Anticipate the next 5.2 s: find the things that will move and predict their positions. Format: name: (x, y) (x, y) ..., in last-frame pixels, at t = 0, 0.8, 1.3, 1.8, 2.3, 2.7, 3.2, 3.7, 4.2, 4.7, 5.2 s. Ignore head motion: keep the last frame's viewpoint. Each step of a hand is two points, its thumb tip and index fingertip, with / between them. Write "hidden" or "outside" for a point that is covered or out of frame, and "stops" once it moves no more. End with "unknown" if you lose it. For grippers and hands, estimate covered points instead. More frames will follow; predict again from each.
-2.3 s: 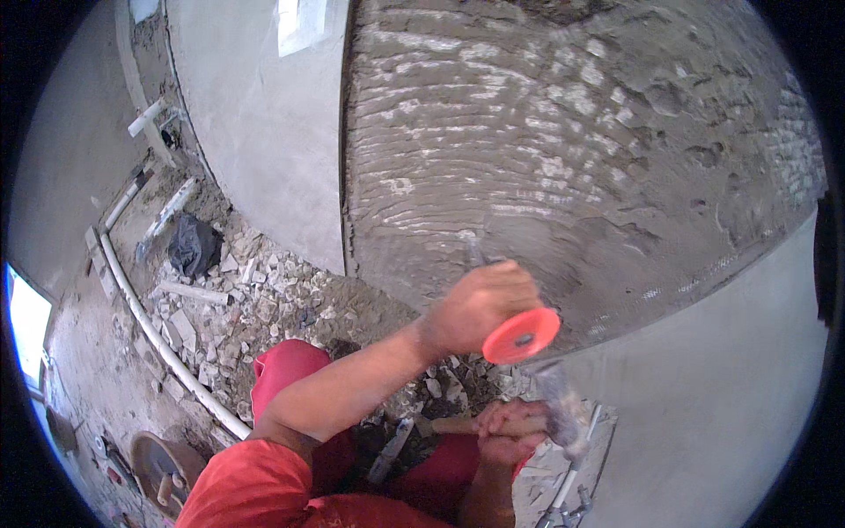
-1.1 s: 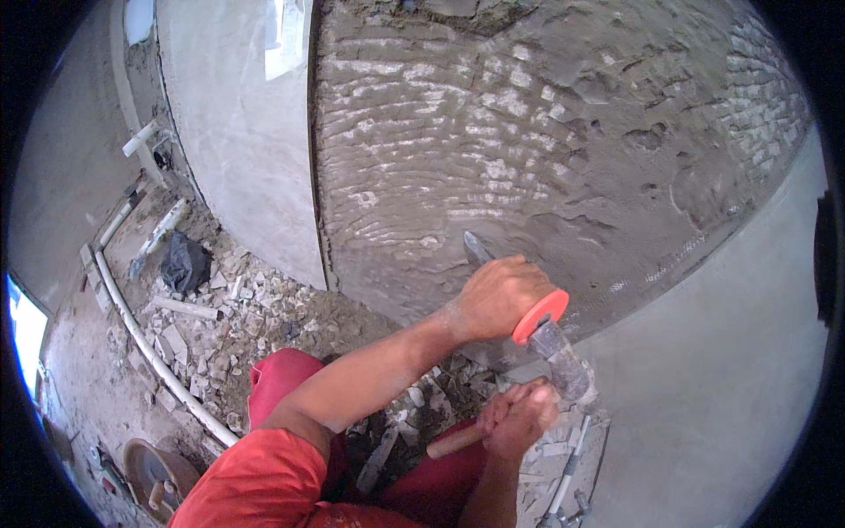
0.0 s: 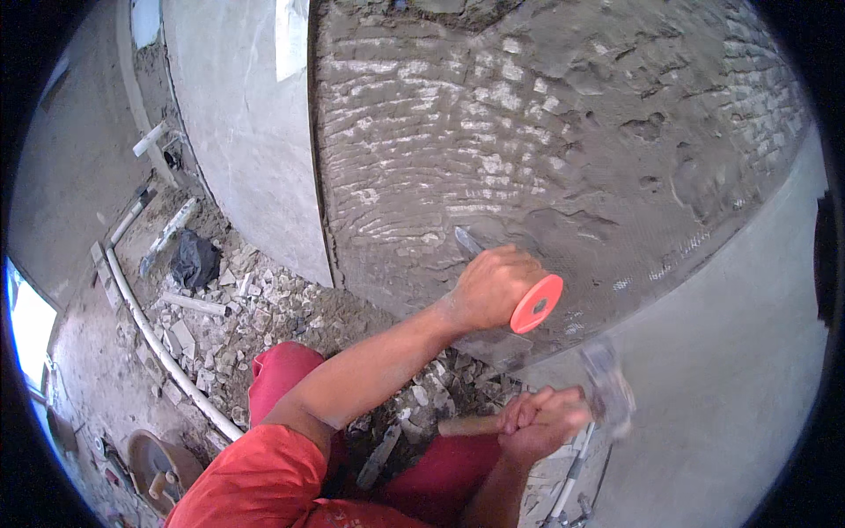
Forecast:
steel chisel with orange hand guard: (522, 290) (509, 285) (502, 290) (494, 299) (530, 295) (531, 291) (532, 291) (520, 283) (505, 284) (494, 284) (537, 333)
hammer with wooden handle: (552, 413) (516, 385) (530, 407) (521, 414) (530, 406) (541, 409) (536, 403) (551, 401) (505, 390) (516, 407) (563, 450)
left hand: (536, 300)/(534, 289) (521, 301)/(520, 284) (513, 307)/(512, 288) (509, 313)/(510, 296) (546, 311)/(547, 295) (552, 302)/(552, 287) (546, 301)/(546, 289) (537, 290)/(537, 277) (516, 301)/(518, 281) (511, 298)/(509, 279) (547, 347)/(542, 334)
right hand: (577, 406)/(543, 400) (530, 389)/(514, 390) (526, 393)/(506, 399) (545, 430)/(512, 406) (547, 414)/(524, 402) (573, 418)/(539, 407) (556, 401)/(528, 400) (584, 399)/(549, 390) (517, 393)/(501, 394) (511, 387)/(491, 397) (599, 464)/(565, 435)

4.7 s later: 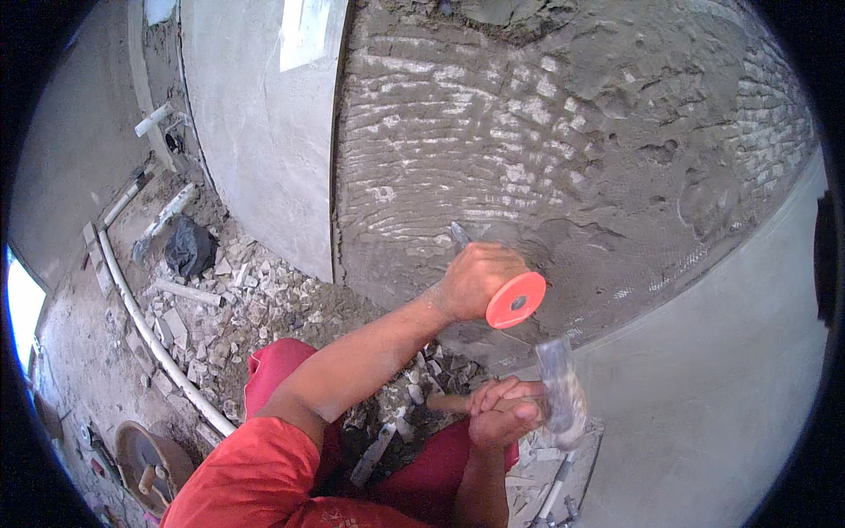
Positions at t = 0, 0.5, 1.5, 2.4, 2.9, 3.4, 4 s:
steel chisel with orange hand guard: (504, 286) (544, 334) (601, 307) (598, 297) (592, 304) (586, 296) (597, 314)
hammer with wooden handle: (523, 404) (566, 445) (619, 441) (595, 401) (603, 425) (576, 394) (580, 415)
left hand: (520, 300)/(519, 282) (553, 347)/(549, 335) (618, 318)/(616, 307) (608, 311)/(609, 300) (603, 314)/(604, 302) (599, 307)/(594, 301) (606, 327)/(609, 312)
right hand: (520, 384)/(498, 395) (599, 459)/(568, 432) (636, 438)/(609, 424) (636, 397)/(602, 392) (632, 414)/(603, 404) (613, 384)/(584, 386) (616, 426)/(582, 414)

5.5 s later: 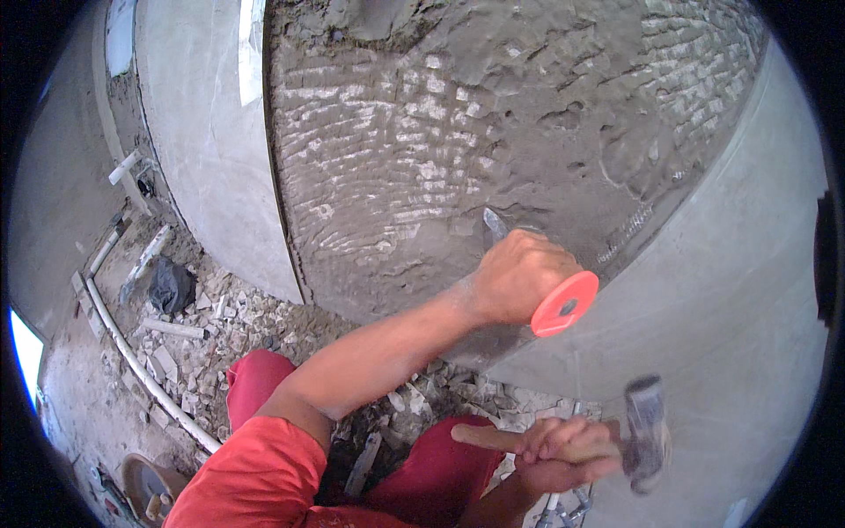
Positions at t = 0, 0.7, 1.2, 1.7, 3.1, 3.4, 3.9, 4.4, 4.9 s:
steel chisel with orange hand guard: (551, 288) (550, 277) (560, 279) (550, 271) (559, 267) (563, 255) (489, 317) (423, 348) (466, 311)
hammer with wooden handle: (582, 450) (562, 400) (568, 401) (562, 389) (578, 402) (580, 378) (535, 409) (453, 410) (471, 408)
left hand: (563, 307)/(562, 289) (571, 288)/(562, 280) (571, 291)/(569, 277) (563, 284)/(565, 270) (572, 280)/(571, 259) (575, 258)/(569, 246) (489, 328)/(485, 317) (427, 367)/(435, 349) (479, 320)/(478, 304)
right hand: (616, 466)/(577, 445) (599, 408)/(565, 397) (603, 396)/(576, 370) (598, 391)/(568, 384) (596, 391)/(563, 392) (610, 356)/(576, 361) (580, 406)/(542, 396) (493, 397)/(462, 395) (469, 401)/(471, 394)

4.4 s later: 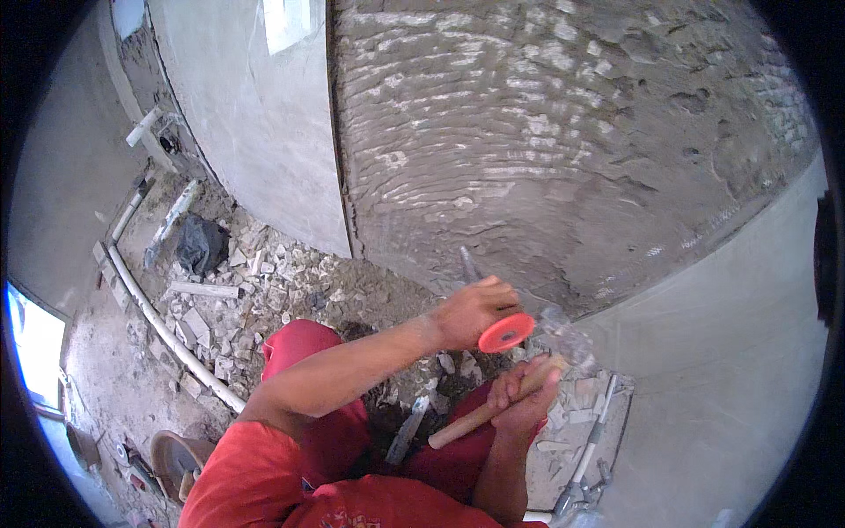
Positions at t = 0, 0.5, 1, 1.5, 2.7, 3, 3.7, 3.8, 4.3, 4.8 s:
steel chisel with orange hand guard: (498, 318) (557, 285) (547, 271) (560, 263) (565, 258) (559, 254) (550, 255) (556, 257) (543, 256) (531, 266)
hammer with wooden handle: (523, 385) (563, 395) (560, 389) (601, 411) (603, 385) (618, 392) (610, 388) (602, 385) (563, 364) (540, 368)
left hand: (500, 339)/(512, 321) (570, 296)/(572, 279) (570, 282)/(567, 265) (580, 271)/(577, 254) (581, 262)/(577, 243) (576, 256)/(576, 241) (567, 263)/(564, 246) (567, 260)/(564, 243) (560, 265)/(556, 250) (547, 278)/(542, 267)
right hand: (564, 375)/(533, 370) (567, 390)/(560, 378) (574, 376)/(566, 370) (633, 406)/(602, 395) (634, 360)/(599, 368) (649, 371)/(615, 380) (641, 365)/(606, 375) (611, 358)/(586, 365) (596, 332)/(573, 351) (575, 352)/(551, 356)

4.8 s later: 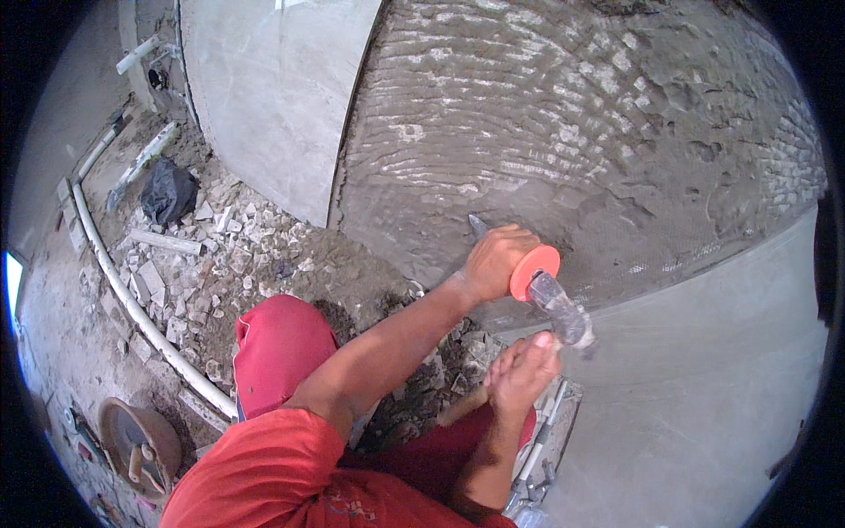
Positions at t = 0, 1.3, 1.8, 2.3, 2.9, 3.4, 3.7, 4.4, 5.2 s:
steel chisel with orange hand guard: (523, 263) (549, 259) (551, 251) (546, 260) (539, 254) (546, 253) (535, 251) (528, 254) (515, 259)
hammer with wooden handle: (524, 362) (569, 379) (598, 411) (567, 393) (572, 381) (578, 384) (577, 387) (559, 383) (541, 389)
left hand: (537, 277)/(535, 265) (568, 272)/(568, 251) (568, 267)/(565, 246) (559, 271)/(559, 251) (554, 266)/(552, 248) (559, 264)/(557, 248) (553, 258)/(549, 247) (540, 266)/(538, 250) (526, 270)/(524, 253)
right hand: (560, 350)/(534, 352) (592, 382)/(562, 378) (622, 415)/(579, 385) (580, 395)/(558, 370) (601, 377)/(571, 367) (594, 357)/(564, 358) (598, 369)/(563, 372) (582, 369)/(552, 370) (535, 372)/(518, 371)

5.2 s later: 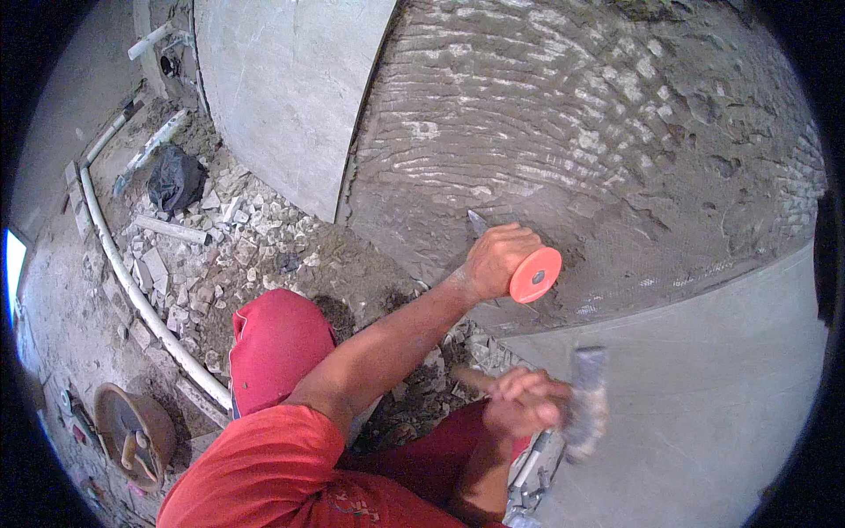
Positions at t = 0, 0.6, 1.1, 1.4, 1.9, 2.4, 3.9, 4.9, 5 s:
steel chisel with orange hand guard: (523, 264) (548, 277) (555, 271) (548, 266) (552, 265) (533, 258) (506, 251) (493, 248) (498, 250)
hammer with wooden handle: (543, 397) (553, 399) (585, 424) (560, 391) (576, 404) (540, 364) (537, 379) (532, 375) (522, 362)
left hand: (534, 276)/(533, 259) (561, 291)/(561, 276) (569, 282)/(571, 267) (562, 277)/(567, 261) (564, 275)/(568, 258) (549, 270)/(551, 256) (524, 261)/(521, 243) (513, 257)/(507, 245) (515, 257)/(510, 246)
right hand: (538, 380)/(521, 378) (585, 415)/(560, 385) (609, 431)/(562, 406) (588, 401)/(553, 389) (595, 397)/(557, 388) (557, 348)/(535, 363) (537, 356)/(512, 368) (537, 346)/(512, 365) (516, 328)/(500, 350)

